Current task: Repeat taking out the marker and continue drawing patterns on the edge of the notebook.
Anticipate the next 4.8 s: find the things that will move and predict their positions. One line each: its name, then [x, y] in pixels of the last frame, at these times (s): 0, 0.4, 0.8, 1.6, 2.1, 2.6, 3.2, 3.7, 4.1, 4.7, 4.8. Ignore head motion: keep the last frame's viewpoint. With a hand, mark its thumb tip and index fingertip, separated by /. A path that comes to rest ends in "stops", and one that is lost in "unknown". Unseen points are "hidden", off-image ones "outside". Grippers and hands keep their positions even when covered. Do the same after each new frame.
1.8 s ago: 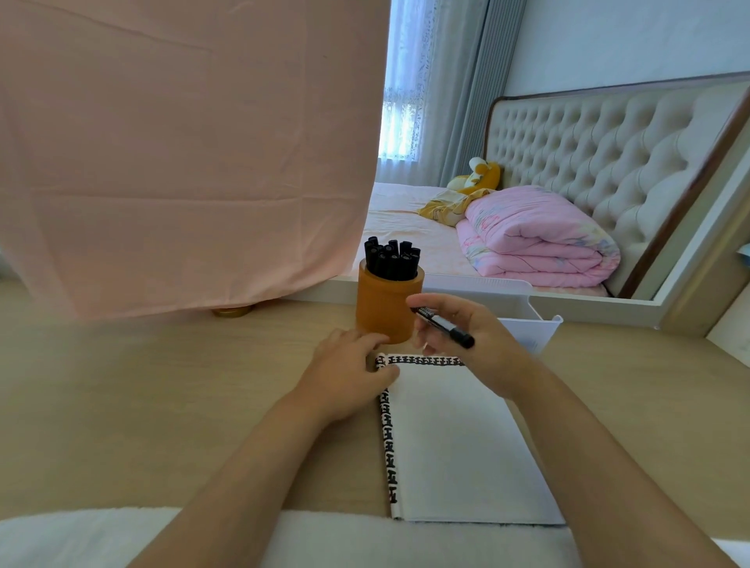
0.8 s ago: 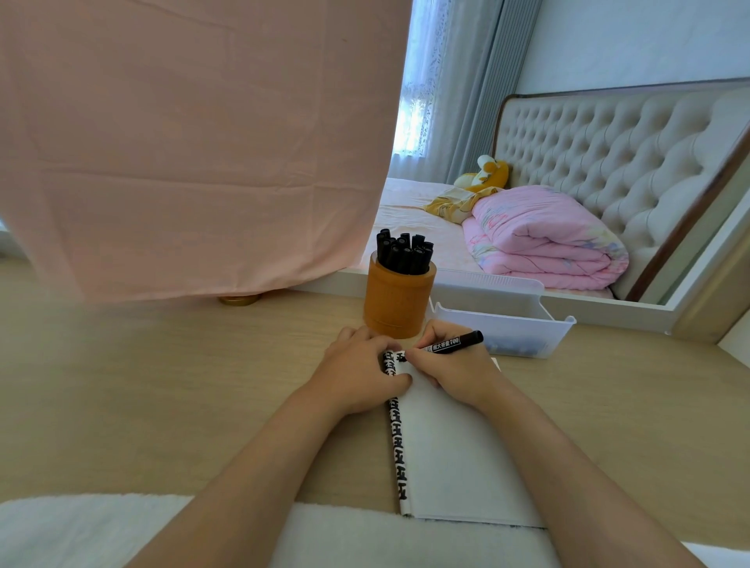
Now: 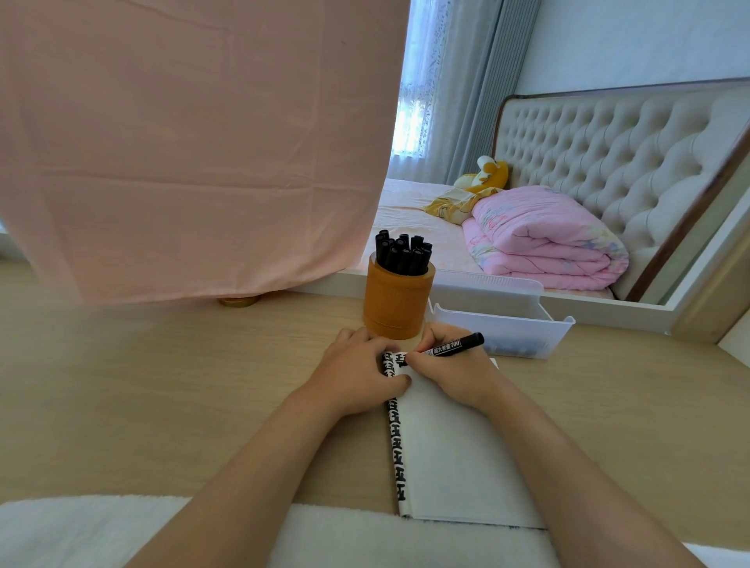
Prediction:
black marker: [446, 348] [446, 350] [455, 345] [433, 350] [413, 329] [404, 335] [399, 339] [441, 288] [453, 236] hidden hidden
black marker cap: hidden hidden hidden [359, 347] [365, 328] [377, 335] [375, 333] hidden hidden hidden hidden
left hand: [409, 373]/[403, 341] [409, 372]/[402, 341] [409, 373]/[403, 340] [352, 346]/[357, 336] [357, 332]/[370, 324] [377, 338]/[389, 335] [390, 336]/[399, 339] [375, 285]/[376, 251] [419, 259]/[387, 217] [422, 245]/[420, 204] [436, 238]/[435, 206]
right hand: [409, 354]/[425, 359] [405, 358]/[421, 363] [413, 351]/[428, 355] [431, 325]/[404, 318] [413, 325]/[409, 315] [405, 333]/[397, 328] [404, 341]/[394, 348] [439, 274]/[434, 264] [450, 233]/[452, 228] [433, 254]/[426, 217] [449, 258]/[439, 223]

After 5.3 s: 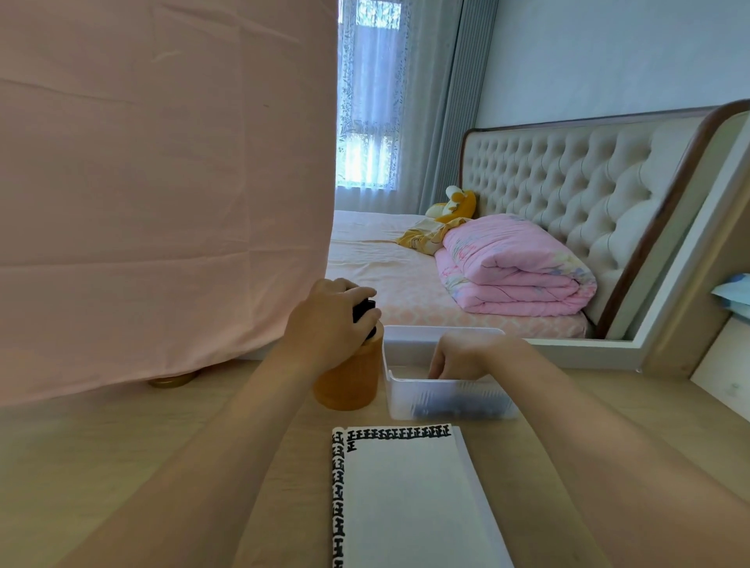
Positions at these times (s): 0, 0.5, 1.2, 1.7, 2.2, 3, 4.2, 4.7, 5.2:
black marker: hidden [421, 352] [384, 380] [337, 410] [365, 392] [347, 425] [419, 410] [407, 430] [401, 435]
left hand: [375, 303]/[375, 283] [380, 306]/[376, 276] [370, 382]/[383, 359] [313, 410]/[324, 407] [338, 412]/[336, 408] [331, 422]/[338, 435] [355, 458]/[351, 412] stops
right hand: [432, 381]/[425, 382] [417, 352]/[415, 353] [400, 387]/[366, 372] [354, 415]/[363, 373] [368, 390]/[347, 389] [352, 425]/[349, 446] [386, 401]/[381, 415] [372, 439]/[379, 445] [365, 440]/[374, 447]

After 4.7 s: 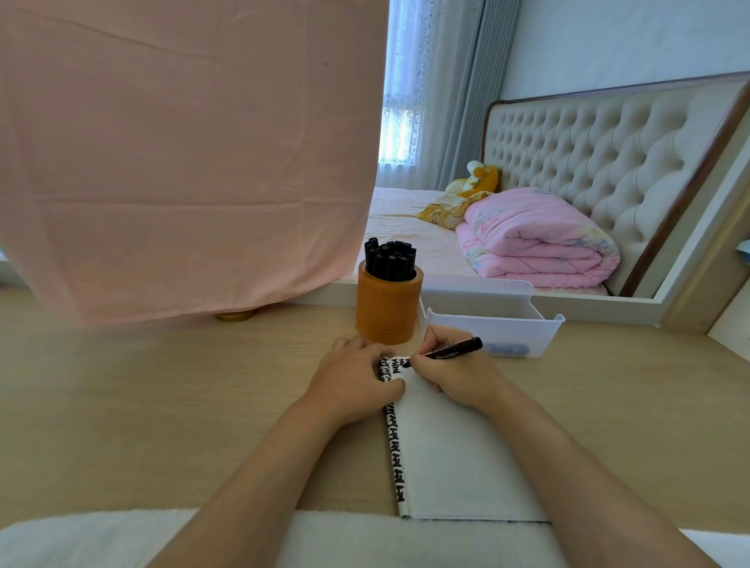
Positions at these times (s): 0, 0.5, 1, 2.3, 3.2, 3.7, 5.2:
black marker: [446, 353] [442, 355] [447, 354] [456, 339] [410, 346] [397, 350] [434, 237]
black marker cap: hidden hidden hidden hidden [355, 343] [371, 348] hidden
left hand: [401, 376]/[396, 342] [403, 377]/[396, 344] [403, 377]/[396, 344] [399, 360]/[393, 334] [359, 349]/[365, 343] [381, 350]/[389, 349] [403, 267]/[382, 234]
right hand: [415, 361]/[423, 363] [410, 361]/[420, 363] [411, 362]/[422, 366] [423, 338]/[427, 343] [409, 355]/[410, 337] [399, 352]/[391, 343] [430, 236]/[433, 227]

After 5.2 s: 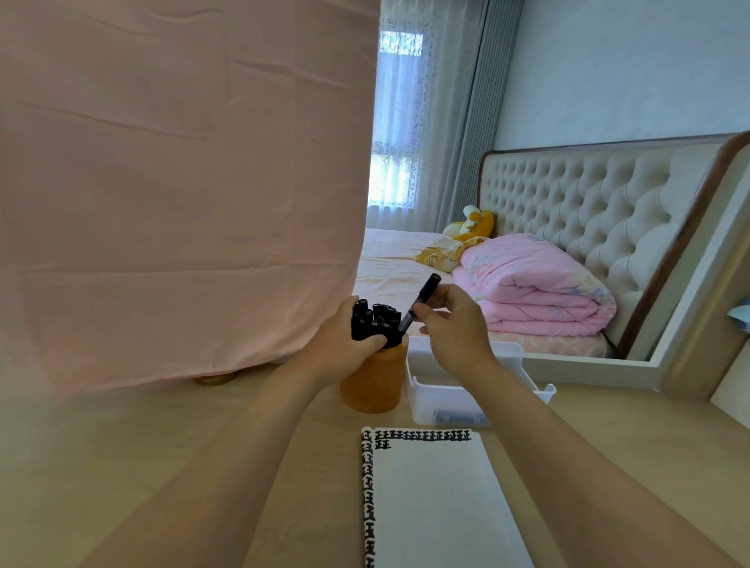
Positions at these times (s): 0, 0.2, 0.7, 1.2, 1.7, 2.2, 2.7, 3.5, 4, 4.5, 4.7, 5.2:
black marker: hidden hidden hidden hidden hidden hidden hidden [426, 363] [389, 421] stops
left hand: [386, 334]/[367, 298] [381, 328]/[365, 286] [397, 329]/[388, 283] [390, 336]/[372, 282] [388, 302]/[373, 279] [405, 313]/[398, 287] [405, 318]/[398, 288] [403, 361]/[411, 333] [374, 422]/[386, 414] [378, 425]/[390, 424] [376, 423]/[385, 433] [372, 419]/[379, 436]
right hand: [414, 303]/[417, 295] [399, 315]/[402, 296] [406, 301]/[405, 294] [400, 323]/[391, 300] [406, 328]/[396, 298] [443, 389]/[436, 390] [445, 390]/[439, 392] [449, 368]/[448, 359] [402, 424]/[392, 413] [387, 424]/[382, 424] [390, 423]/[388, 419] [388, 427]/[382, 423]

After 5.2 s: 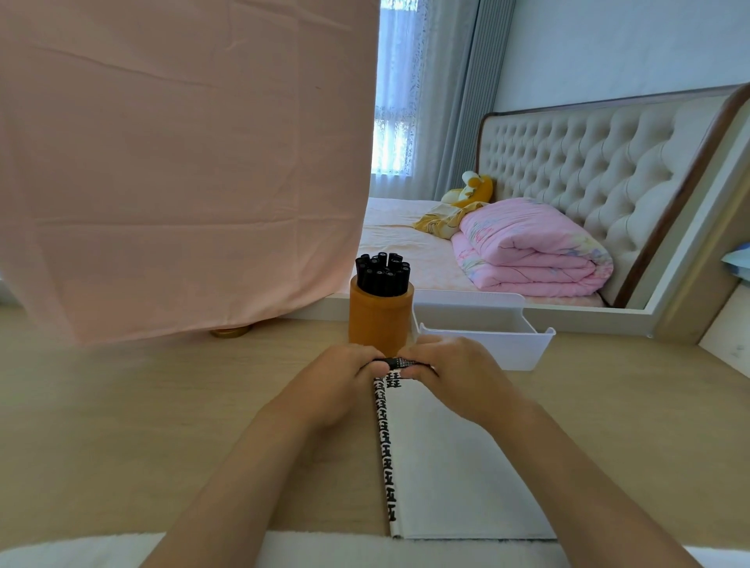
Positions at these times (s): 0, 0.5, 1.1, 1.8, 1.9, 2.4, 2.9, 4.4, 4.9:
black marker: [398, 363] [421, 339] [451, 355] [442, 371] [441, 371] [446, 371] [445, 373] [413, 355] [404, 360]
black marker cap: hidden [350, 374] hidden hidden hidden hidden hidden [360, 351] [377, 359]
left hand: [384, 359]/[390, 374] [361, 371]/[362, 359] [397, 383]/[391, 350] [398, 390]/[393, 358] [399, 390]/[393, 360] [399, 390]/[392, 359] [399, 390]/[394, 359] [359, 355]/[370, 341] [384, 356]/[397, 368]
right hand: [400, 365]/[393, 362] [427, 347]/[407, 327] [431, 354]/[419, 347] [412, 375]/[423, 379] [412, 377]/[424, 380] [414, 376]/[427, 380] [412, 378]/[425, 383] [413, 358]/[402, 346] [402, 367]/[398, 357]

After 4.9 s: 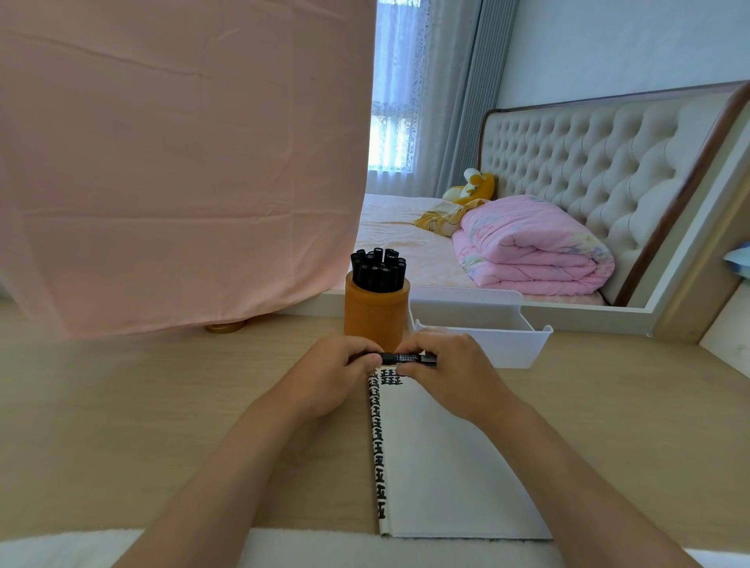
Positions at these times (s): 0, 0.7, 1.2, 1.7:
black marker: [398, 357] [415, 321] [431, 246] [394, 263]
left hand: [378, 353]/[390, 364] [369, 314]/[373, 282] [408, 285]/[368, 242] [395, 274]/[370, 232]
right hand: [396, 364]/[392, 354] [408, 324]/[396, 312] [428, 242]/[435, 225] [407, 265]/[395, 243]

